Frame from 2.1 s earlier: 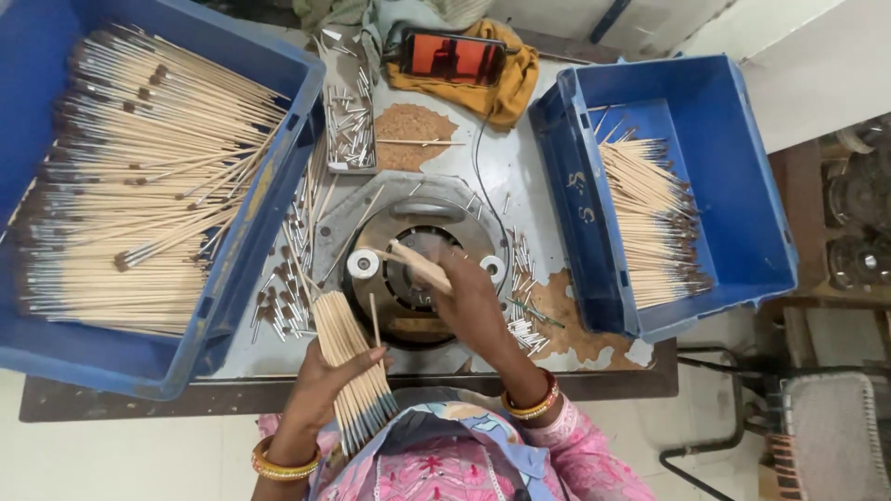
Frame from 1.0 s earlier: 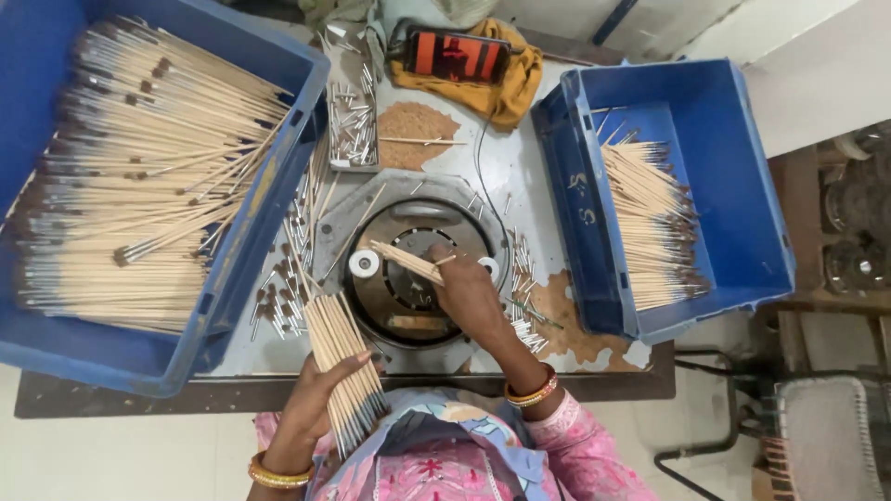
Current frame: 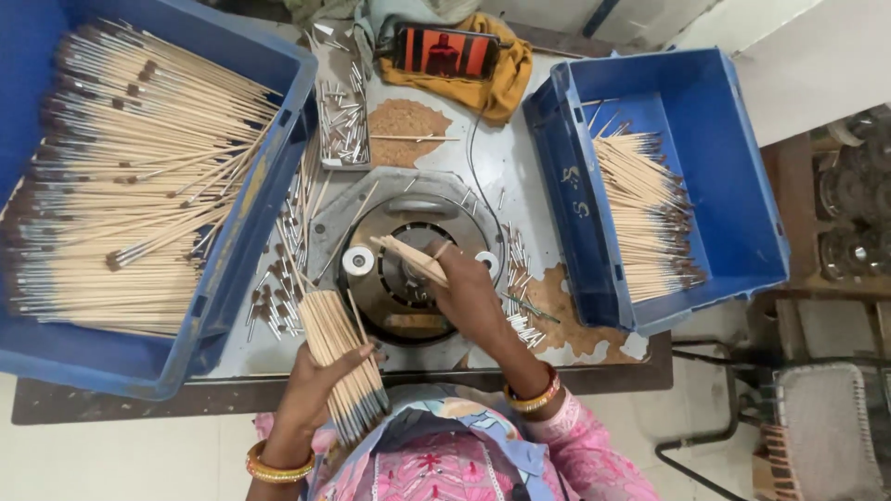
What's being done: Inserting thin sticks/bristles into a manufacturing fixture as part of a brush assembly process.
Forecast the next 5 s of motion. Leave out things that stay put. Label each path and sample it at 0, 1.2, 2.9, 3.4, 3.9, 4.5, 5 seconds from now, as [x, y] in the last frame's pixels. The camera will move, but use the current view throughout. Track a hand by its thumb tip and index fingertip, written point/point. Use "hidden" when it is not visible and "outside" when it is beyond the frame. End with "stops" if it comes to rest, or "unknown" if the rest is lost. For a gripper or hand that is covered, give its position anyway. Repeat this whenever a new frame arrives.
large bundle of wooden-handled paintbrushes: [343, 362] [350, 352] hidden hidden [354, 354] [368, 353] [371, 359]
small bunch of wooden-handled paintbrushes: [422, 263] [454, 280] [379, 353] [400, 311] [418, 274] [436, 278] [433, 282]
right hand: [426, 278]/[425, 253] [445, 296]/[448, 281] [379, 357]/[372, 339] [432, 335]/[429, 314] [448, 283]/[438, 253] [427, 307]/[422, 297] [421, 311]/[421, 297]

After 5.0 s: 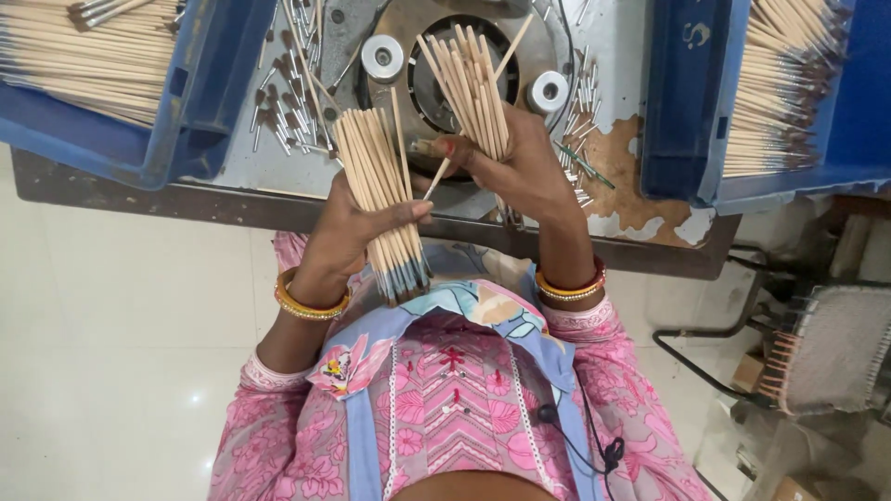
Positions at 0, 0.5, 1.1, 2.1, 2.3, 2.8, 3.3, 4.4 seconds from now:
large bundle of wooden-handled paintbrushes: [381, 202] [376, 203] [317, 191] outside outside outside outside outside
small bunch of wooden-handled paintbrushes: [476, 109] [478, 119] [758, 31] [746, 52] stops
left hand: [421, 208]/[407, 172] [415, 208]/[401, 177] [345, 174]/[335, 150] outside outside outside outside outside
right hand: [453, 148]/[455, 129] [435, 155]/[441, 144] [704, 82]/[709, 46] [705, 91]/[722, 74] [695, 94]/[713, 83] [714, 94]/[724, 80] [692, 94]/[707, 81] [707, 83]/[714, 87]

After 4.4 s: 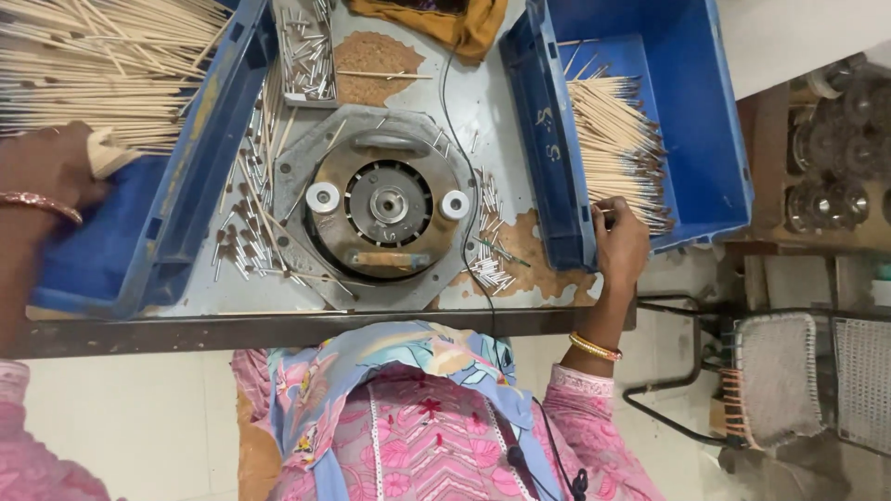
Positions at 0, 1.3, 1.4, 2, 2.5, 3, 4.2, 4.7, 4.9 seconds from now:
large bundle of wooden-handled paintbrushes: [84, 150] [172, 285] [182, 300] [339, 345] [312, 315] [297, 342] [302, 334] stops
small bunch of wooden-handled paintbrushes: hidden hidden hidden hidden [408, 265] [407, 217] [406, 212] [394, 207] [389, 213]
right hand: [594, 206]/[599, 207] [602, 204]/[608, 199] [531, 199]/[531, 186] [304, 302]/[302, 289] [409, 265]/[409, 262] [407, 229]/[402, 216] [391, 232]/[391, 228] [419, 229]/[412, 209] [410, 230]/[405, 202]

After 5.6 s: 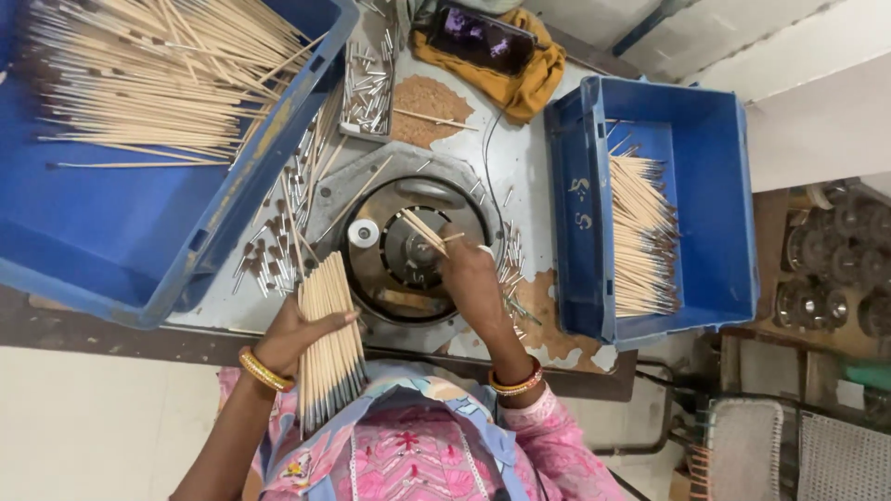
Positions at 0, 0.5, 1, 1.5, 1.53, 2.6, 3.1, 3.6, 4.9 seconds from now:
small bunch of wooden-handled paintbrushes: [429, 234] [405, 286] [416, 240] [420, 234] [417, 239] [412, 243] [422, 230] [396, 273] [409, 245]
left hand: [345, 319]/[343, 295] [375, 331]/[379, 291] [344, 320]/[337, 288] [362, 311]/[355, 294] [356, 311]/[348, 291] [342, 323]/[339, 297] [369, 315]/[362, 291] [362, 322]/[359, 286] [342, 317]/[342, 303]
right hand: [443, 260]/[441, 233] [413, 308]/[409, 291] [433, 256]/[428, 241] [451, 255]/[439, 237] [446, 256]/[437, 235] [431, 267]/[424, 244] [461, 256]/[461, 249] [405, 284]/[402, 271] [445, 264]/[429, 236]

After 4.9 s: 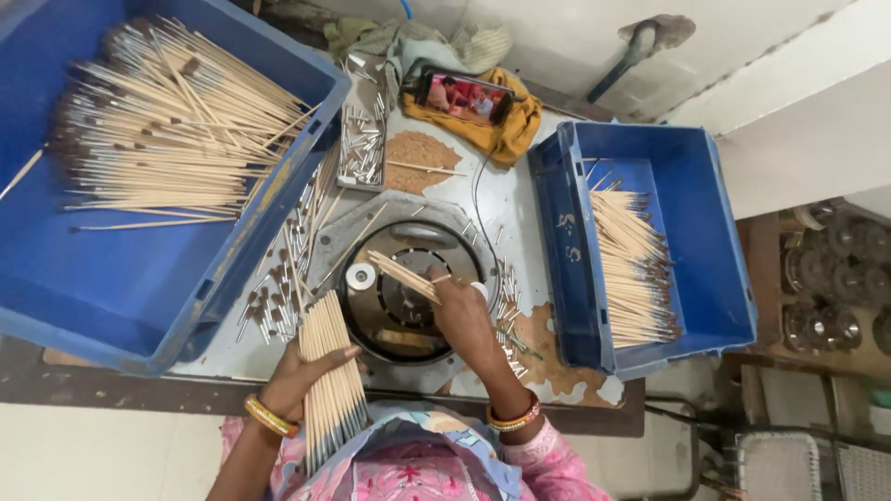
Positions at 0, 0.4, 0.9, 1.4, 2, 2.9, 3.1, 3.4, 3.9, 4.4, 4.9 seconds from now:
large bundle of wooden-handled paintbrushes: [331, 379] [348, 363] [328, 377] [343, 374] [350, 369] [330, 380] [345, 370] [331, 377] [347, 363] [332, 364] [340, 362]
small bunch of wooden-handled paintbrushes: [409, 278] [377, 319] [412, 271] [408, 320] [373, 327] [435, 271] [385, 333] [409, 279] [378, 335] [409, 270] [430, 302]
left hand: [348, 350]/[348, 336] [376, 349]/[374, 309] [352, 363]/[346, 330] [373, 371]/[379, 328] [371, 354]/[378, 329] [356, 356]/[350, 336] [376, 370]/[378, 331] [354, 338]/[353, 331] [381, 358]/[378, 317] [343, 340]/[345, 331] [374, 353]/[369, 312]
right hand: [445, 295]/[428, 269] [412, 329]/[408, 302] [438, 288]/[434, 264] [412, 347]/[412, 331] [391, 345]/[390, 322] [434, 289]/[425, 268] [403, 351]/[402, 323] [443, 285]/[434, 272] [402, 345]/[397, 317] [434, 287]/[432, 274] [423, 330]/[423, 311]

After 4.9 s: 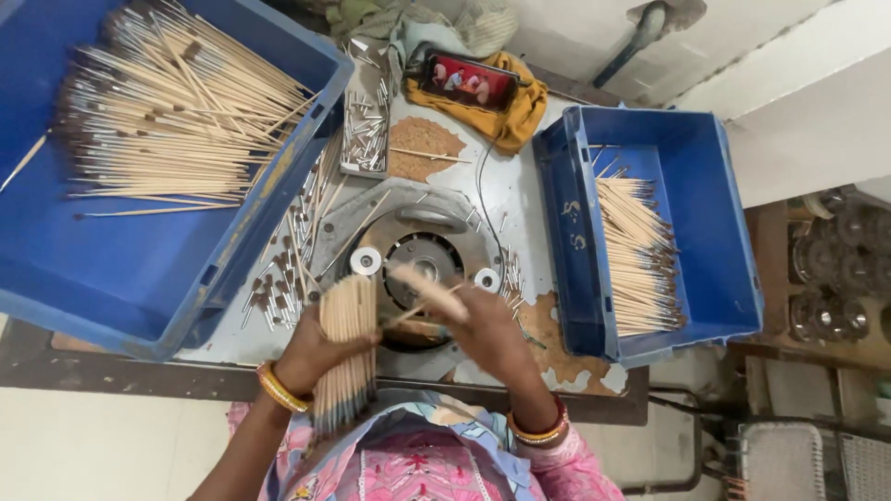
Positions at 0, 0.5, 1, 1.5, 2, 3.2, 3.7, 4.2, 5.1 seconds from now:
small bunch of wooden-handled paintbrushes: [434, 294] [419, 268] [420, 269] [413, 291] [417, 270] [413, 305] [415, 271] [421, 311] [454, 269]
left hand: [379, 345]/[374, 304] [354, 342]/[351, 321] [367, 334]/[361, 318] [371, 350]/[365, 311] [341, 325]/[345, 319] [374, 354]/[371, 334] [350, 346]/[354, 334] [389, 351]/[389, 321] [383, 345]/[375, 325]
right hand: [427, 322]/[427, 303] [434, 285]/[428, 271] [459, 291]/[456, 269] [421, 301]/[423, 280] [445, 285]/[442, 266] [432, 317]/[432, 282] [443, 286]/[442, 266] [438, 332]/[432, 308] [453, 295]/[462, 288]

